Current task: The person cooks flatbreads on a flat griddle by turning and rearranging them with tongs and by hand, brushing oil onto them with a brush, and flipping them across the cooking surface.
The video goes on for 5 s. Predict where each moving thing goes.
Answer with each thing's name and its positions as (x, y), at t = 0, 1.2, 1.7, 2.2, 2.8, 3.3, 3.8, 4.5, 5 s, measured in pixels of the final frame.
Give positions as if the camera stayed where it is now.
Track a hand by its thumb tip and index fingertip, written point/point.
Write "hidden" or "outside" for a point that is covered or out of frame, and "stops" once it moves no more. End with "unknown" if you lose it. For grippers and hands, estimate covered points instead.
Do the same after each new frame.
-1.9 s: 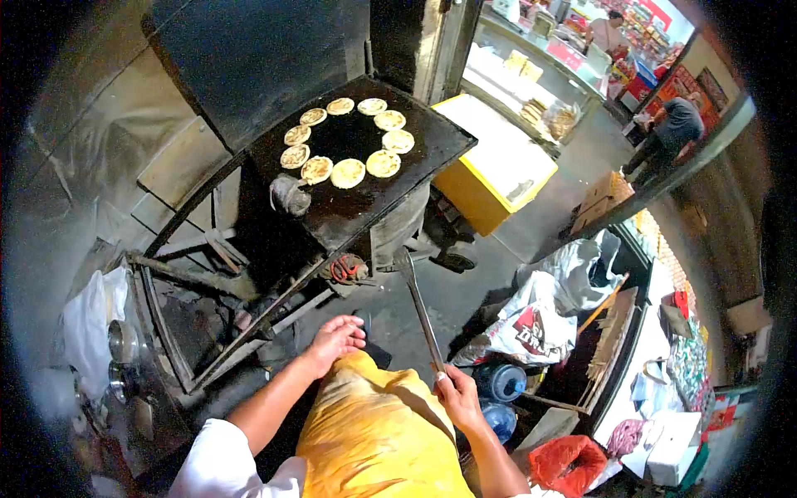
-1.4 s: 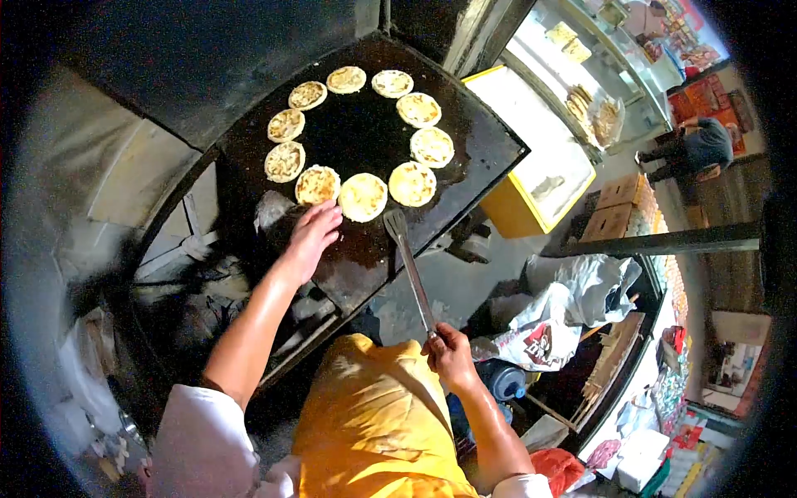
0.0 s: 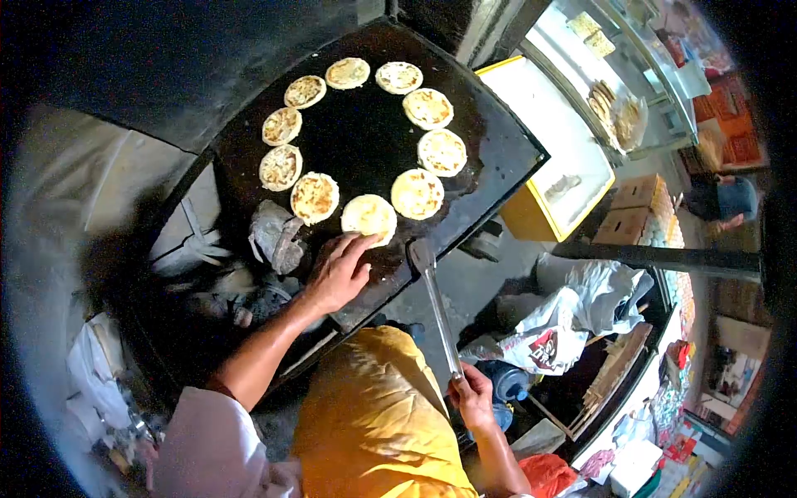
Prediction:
long metal tongs: (437, 309) (311, 147) (306, 187) (369, 231) (398, 279) (405, 298) (460, 272) (492, 231) (509, 198)
left hand: (366, 265)/(375, 237) (253, 116)/(263, 122) (243, 149)/(260, 157) (287, 191)/(290, 187) (287, 183)/(294, 188) (356, 201)/(355, 197) (399, 176)/(393, 168) (412, 144)/(408, 140) (421, 138)/(402, 138)
right hand: (457, 374)/(449, 366) (345, 201)/(343, 186) (356, 251)/(352, 237) (413, 297)/(408, 291) (433, 357)/(425, 341) (433, 368)/(425, 356) (473, 337)/(469, 325) (501, 296)/(499, 284) (543, 258)/(533, 253)

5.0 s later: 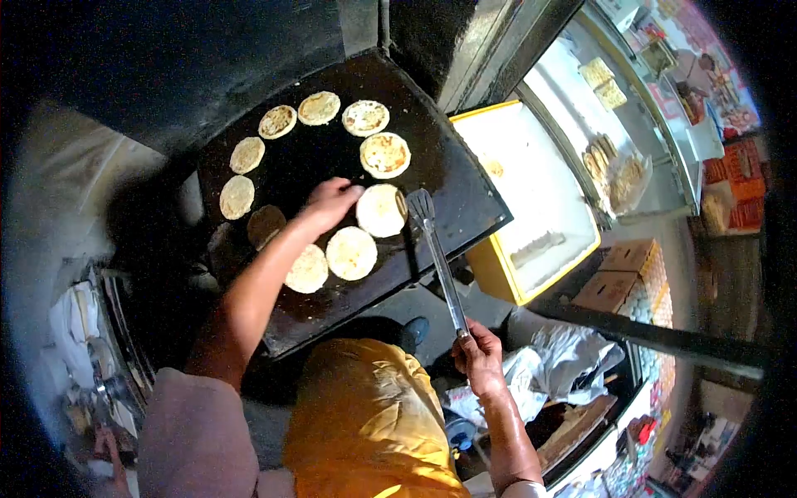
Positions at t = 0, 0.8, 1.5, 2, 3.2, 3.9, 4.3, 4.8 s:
long metal tongs: (440, 264) (433, 193) (409, 142) (380, 124) (330, 146) (392, 196) (420, 280) (364, 330)
left hand: (361, 189)/(350, 185) (387, 129)/(384, 143) (360, 84)/(348, 98) (306, 84)/(298, 96) (245, 117)/(237, 123) (274, 251)/(263, 214) (321, 377)/(320, 360) (299, 426)/(298, 417)
right hand: (463, 332)/(455, 324) (477, 252)/(467, 247) (449, 192)/(441, 188) (420, 170)/(418, 170) (377, 209)/(364, 186) (433, 271)/(428, 245) (461, 361)/(455, 333) (416, 393)/(408, 376)

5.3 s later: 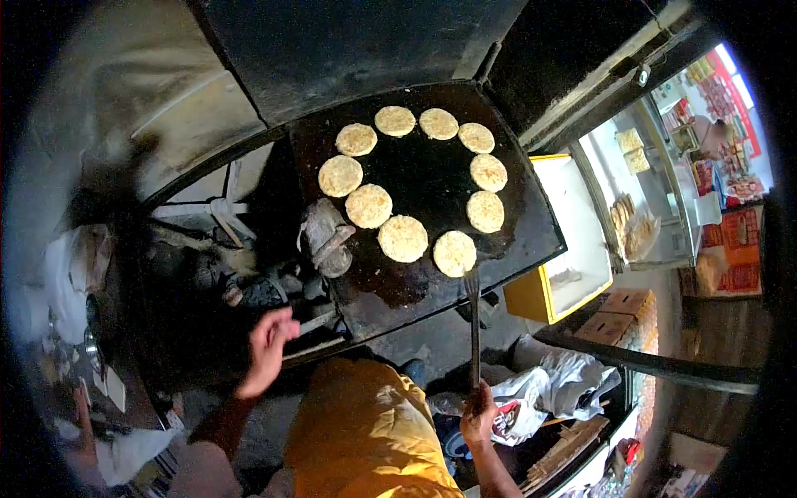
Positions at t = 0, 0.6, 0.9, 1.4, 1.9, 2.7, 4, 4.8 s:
long metal tongs: (474, 330) (499, 280) (452, 330) (478, 369) (473, 456) (433, 475) (425, 485) (425, 468)
round flatbread: (455, 253) (447, 229) stops
left hand: (286, 324)/(289, 312) (338, 181)/(333, 168) (338, 185)/(338, 161) (397, 383)/(405, 373) (294, 395)/(292, 391) (301, 406)/(301, 389) (305, 413)/(304, 402) (297, 416)/(295, 407)
right hand: (472, 398)/(476, 379) (487, 340)/(492, 330) (449, 400)/(460, 382) (455, 411)/(454, 409) (462, 477)/(452, 482) (419, 497)/(420, 497) outside (416, 489)/(409, 492)

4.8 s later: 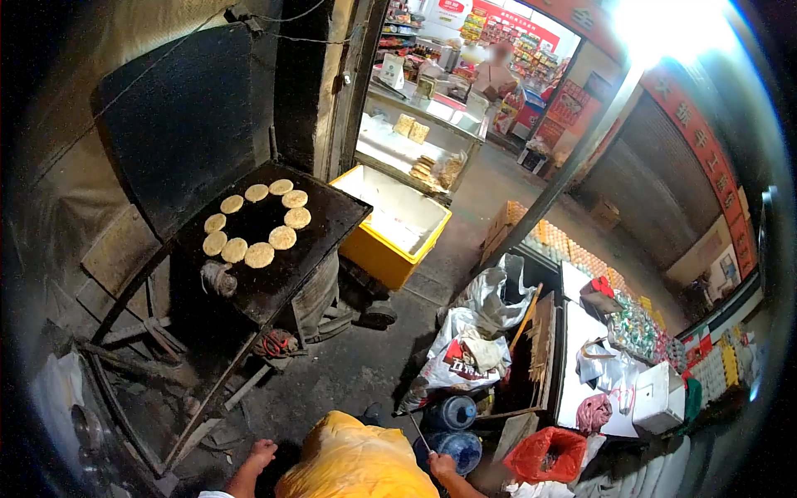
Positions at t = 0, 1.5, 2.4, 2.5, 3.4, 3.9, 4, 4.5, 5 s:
long metal tongs: (418, 430) (424, 338) (298, 189) (294, 188) (372, 297) (420, 402) (422, 416) (404, 440) (415, 460)
left hand: (276, 446)/(272, 444) (313, 410)/(306, 410) (216, 269)/(211, 260) (212, 257)/(206, 244) (249, 338)/(235, 316) (264, 392)/(253, 366) (285, 398)/(276, 373) (245, 465)/(240, 458) (263, 470)/(259, 466)
right hand: (430, 453)/(430, 463) (445, 354)/(445, 362) (314, 203)/(313, 200) (310, 202)/(309, 197) (390, 336)/(388, 340) (434, 425)/(437, 430) (432, 432)/(436, 439) (422, 464)/(426, 468) (432, 479)/(436, 483)

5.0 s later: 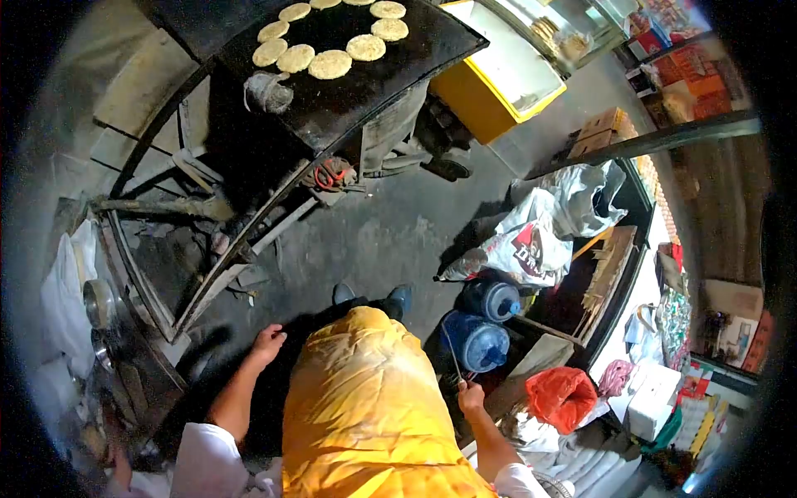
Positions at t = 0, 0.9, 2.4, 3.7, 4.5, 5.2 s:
long metal tongs: (452, 352) (449, 360) (462, 311) (386, 79) (369, 109) (468, 142)
left hand: (285, 334)/(281, 327) (303, 346)/(298, 339) (319, 323)/(313, 317) (331, 74)/(332, 50) (282, 61)/(270, 38) (196, 130)/(204, 139)
right hand: (461, 382)/(462, 386) (464, 385)/(467, 389) (480, 342)/(481, 340) (404, 104)/(405, 112) (398, 141)/(399, 145) (476, 183)/(466, 185)

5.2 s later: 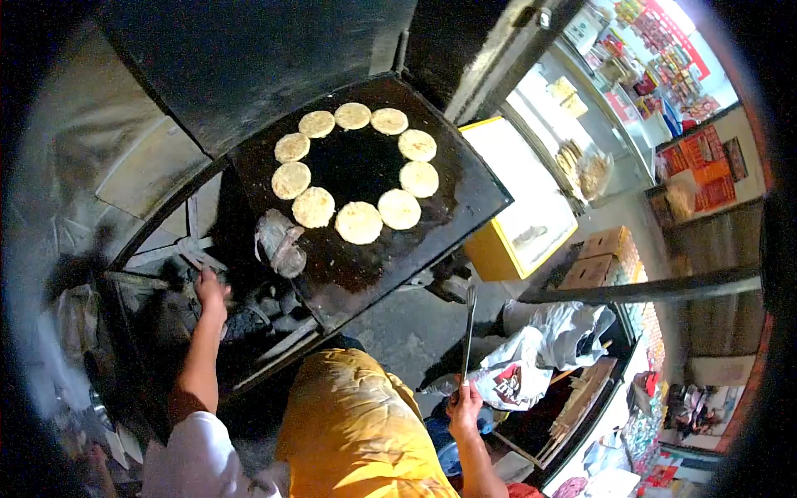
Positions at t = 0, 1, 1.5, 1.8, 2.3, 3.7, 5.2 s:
long metal tongs: (468, 336) (305, 402) (151, 428) (137, 431) (149, 446) (149, 446) hidden
steel oil bowl: (104, 406) (104, 406) (104, 406) (104, 406) (104, 406) (228, 483) (308, 266)
wide brush with orange handle: hidden hidden (107, 414) (107, 414) (107, 414) (261, 456) (371, 275)
brush with brown wooden handle: hidden hidden (110, 423) (110, 423) (110, 423) (241, 497) (299, 303)
left hand: (206, 264)/(214, 275) (344, 431)/(347, 422) (174, 451)/(166, 444) (159, 455)/(145, 444) (127, 443)/(125, 438) (220, 483)/(218, 479) (307, 288)/(306, 280)
right hand: (466, 381)/(458, 378) (366, 445)/(356, 436) (353, 442)/(351, 436) (350, 459)/(349, 451) (352, 456)/(350, 456) outside (392, 268)/(385, 261)

